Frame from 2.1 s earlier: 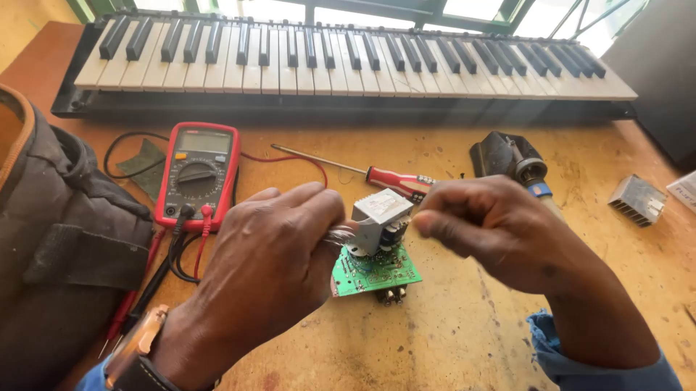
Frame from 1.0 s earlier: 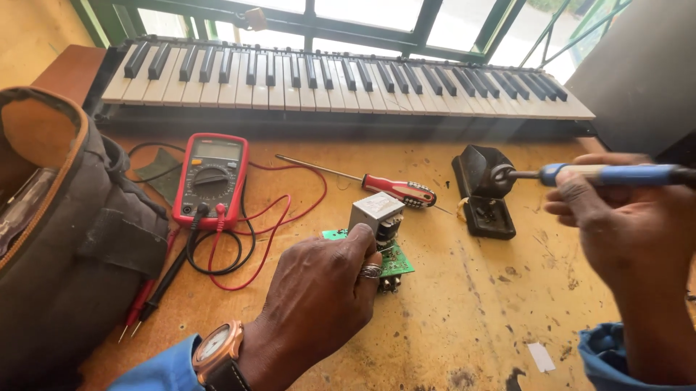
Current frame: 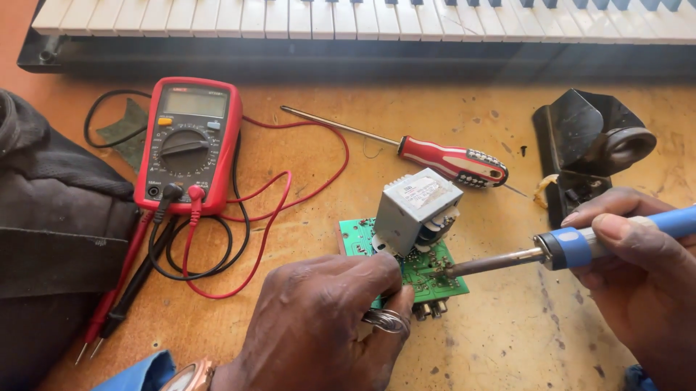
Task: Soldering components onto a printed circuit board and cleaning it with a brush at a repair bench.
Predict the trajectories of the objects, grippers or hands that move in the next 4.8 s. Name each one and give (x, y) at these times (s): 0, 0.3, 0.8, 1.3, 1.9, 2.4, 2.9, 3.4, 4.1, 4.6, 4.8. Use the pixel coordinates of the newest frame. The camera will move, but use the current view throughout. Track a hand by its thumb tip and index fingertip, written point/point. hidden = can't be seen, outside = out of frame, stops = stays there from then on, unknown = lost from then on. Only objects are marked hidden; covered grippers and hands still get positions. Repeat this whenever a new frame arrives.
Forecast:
blue-handled soldering iron: (576, 247) (581, 247) (580, 260) (586, 268) (587, 332) (587, 327) (594, 326) (590, 341) (606, 321) (592, 368) (586, 377)
bundle of solder wire: (385, 320) (392, 326) (391, 326) (392, 323) (402, 339) (401, 336) (402, 336) (402, 337) (407, 344) (412, 346) (417, 349)
left hand: (404, 292)/(384, 304) (404, 299)/(377, 314) (377, 315)/(376, 314) (396, 302)/(375, 314) (401, 309)/(384, 320) (405, 302)/(387, 315) (391, 321)/(386, 320) (398, 312)/(385, 320) (391, 340)/(395, 329) (388, 341)/(393, 327) (397, 346)/(397, 326)
right hand: (605, 224)/(575, 229) (615, 228)/(576, 229) (619, 252)/(584, 243) (627, 262)/(593, 245) (627, 364)/(604, 332) (629, 352)/(603, 320) (639, 346)/(606, 312) (633, 376)/(606, 338) (655, 336)/(623, 301) outside/(612, 368) (600, 390)/(607, 380)

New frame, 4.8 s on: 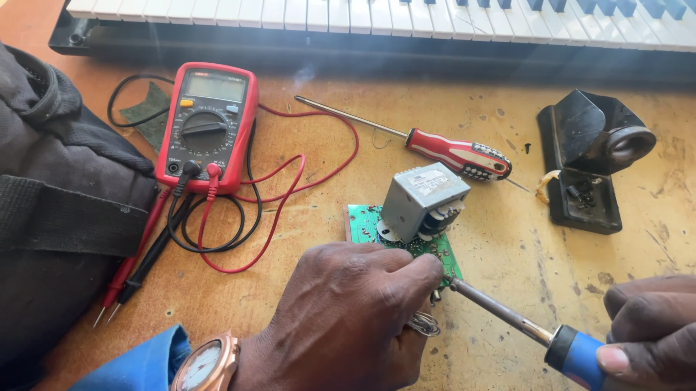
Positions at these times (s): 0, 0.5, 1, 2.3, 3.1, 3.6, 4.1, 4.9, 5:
blue-handled soldering iron: (583, 358) (583, 353) (599, 337) (584, 343) (584, 342) (594, 316) (589, 290) (573, 285) (575, 278)
bundle of solder wire: (422, 324) (414, 323) (406, 314) (409, 322) (410, 323) (400, 294) (372, 275) hidden hidden
left hand: (402, 322)/(404, 301) (409, 306)/(399, 300) (414, 288)/(389, 298) (413, 298)/(396, 301) (412, 301)/(396, 301) (410, 280)/(394, 274) (395, 270)/(380, 280) (400, 278)/(375, 281) (399, 280)/(373, 291)
right hand: (596, 371)/(603, 360) (599, 388)/(604, 351) (644, 361)/(615, 316) (618, 374)/(604, 335) (623, 372)/(608, 332) (638, 342)/(617, 298) (639, 281)/(609, 260) (615, 278)/(585, 264) (612, 266)/(583, 258)

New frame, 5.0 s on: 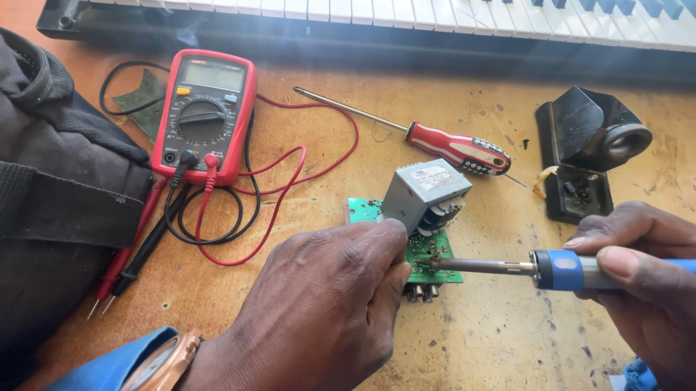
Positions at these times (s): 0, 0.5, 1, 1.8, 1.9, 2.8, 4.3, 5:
blue-handled soldering iron: (572, 270) (570, 272) (571, 274) (571, 285) (571, 284) (577, 289) (595, 294) (567, 321)
left hand: (401, 271)/(375, 283) (396, 271)/(383, 279) (402, 272)/(381, 280) (408, 270)/(385, 279) (408, 268)/(387, 277) (393, 287)/(386, 286) (395, 271)/(383, 275) (392, 271)/(381, 278)
right hand: (609, 259)/(581, 251) (612, 270)/(583, 257) (612, 269)/(582, 257) (618, 295)/(589, 272) (619, 294)/(590, 271) (624, 293)/(598, 276) (644, 310)/(625, 287) (602, 356)/(584, 324)

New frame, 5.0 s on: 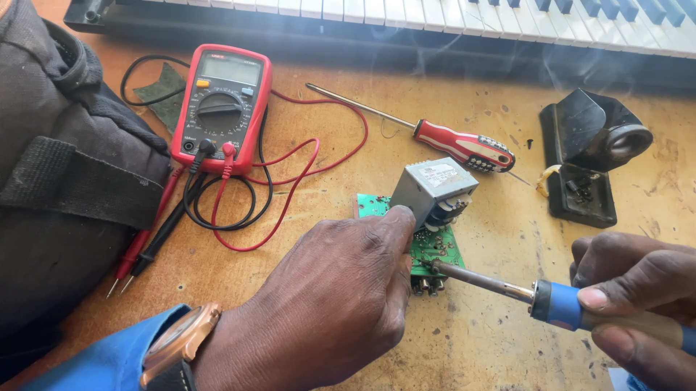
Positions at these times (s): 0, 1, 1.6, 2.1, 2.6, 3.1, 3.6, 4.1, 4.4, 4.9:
blue-handled soldering iron: (570, 307) (575, 297) (603, 275) (572, 224) (431, 201) hidden outside (3, 126) (10, 132) (13, 119)
grey tool bag with orange lining: (74, 179) (74, 179) (74, 179) (74, 179) (74, 179) outside outside outside outside outside
left hand: (402, 259)/(391, 266) (405, 262)/(393, 266) (402, 246)/(390, 247) (377, 174)/(366, 169) (355, 213)/(340, 135) (274, 336)/(131, 267) (46, 335)/(69, 315) outside outside outside
right hand: (603, 339)/(586, 310) (618, 313)/(596, 288) (647, 286)/(627, 260) (641, 252)/(602, 213) unknown

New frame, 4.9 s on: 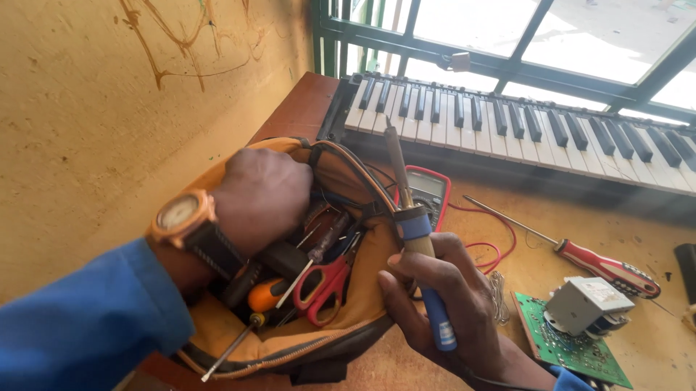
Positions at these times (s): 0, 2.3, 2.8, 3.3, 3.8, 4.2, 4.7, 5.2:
blue-handled soldering iron: (415, 234) outside outside outside outside outside outside outside
green circuit board with transformer: (574, 331) (574, 331) (574, 331) (574, 331) (574, 331) (574, 331) (574, 331) (589, 335)
green toothbrush: hidden (593, 318) outside (622, 345) (572, 293) (574, 317) (566, 326) (583, 330)
grey tool bag with orange lining: (294, 261) (366, 247) stops
left hand: (290, 197)/(286, 204) outside/(641, 372) outside (574, 350)/(562, 359) (545, 303)/(521, 311) (540, 314)/(525, 323) (537, 319)/(525, 324) (569, 375)/(539, 342)
right hand: (385, 280)/(397, 263) outside (695, 372)/outside (660, 364)/outside outside outside outside outside

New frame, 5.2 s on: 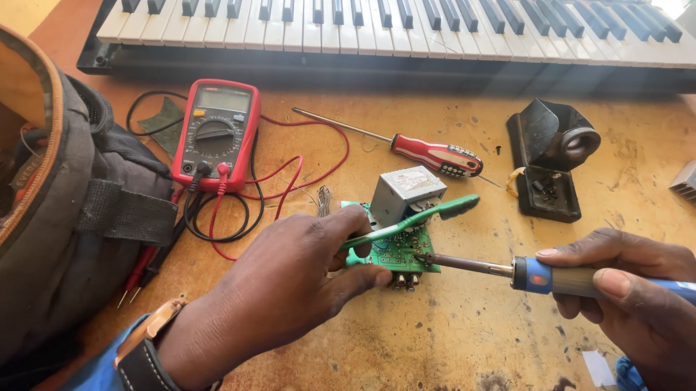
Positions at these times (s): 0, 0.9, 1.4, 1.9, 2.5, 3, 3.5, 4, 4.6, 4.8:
blue-handled soldering iron: (547, 277) (548, 277) (549, 278) (572, 290) (581, 292) (569, 291) (559, 290) (557, 292) (554, 312) (562, 310)
green toothbrush: (394, 228) (390, 228) (353, 263) (397, 268) (396, 249) (383, 251) (390, 250) (389, 249) (347, 294) (352, 294)
left hand: (382, 280)/(352, 254) (366, 242)/(330, 265) (313, 268)/(304, 272) (352, 277)/(346, 284) (362, 259)/(354, 266) (353, 266)/(348, 258) (366, 270)/(356, 265) (367, 267)/(358, 266) (315, 307)/(304, 310) (322, 303)/(312, 310)
right hand: (602, 279)/(545, 259) (595, 284)/(540, 259) (595, 282)/(545, 262) (625, 291)/(573, 272) (639, 286)/(582, 278) (628, 287)/(576, 274) (615, 292)/(564, 275) (608, 295)/(561, 277) (607, 321)/(554, 297) (627, 315)/(573, 291)

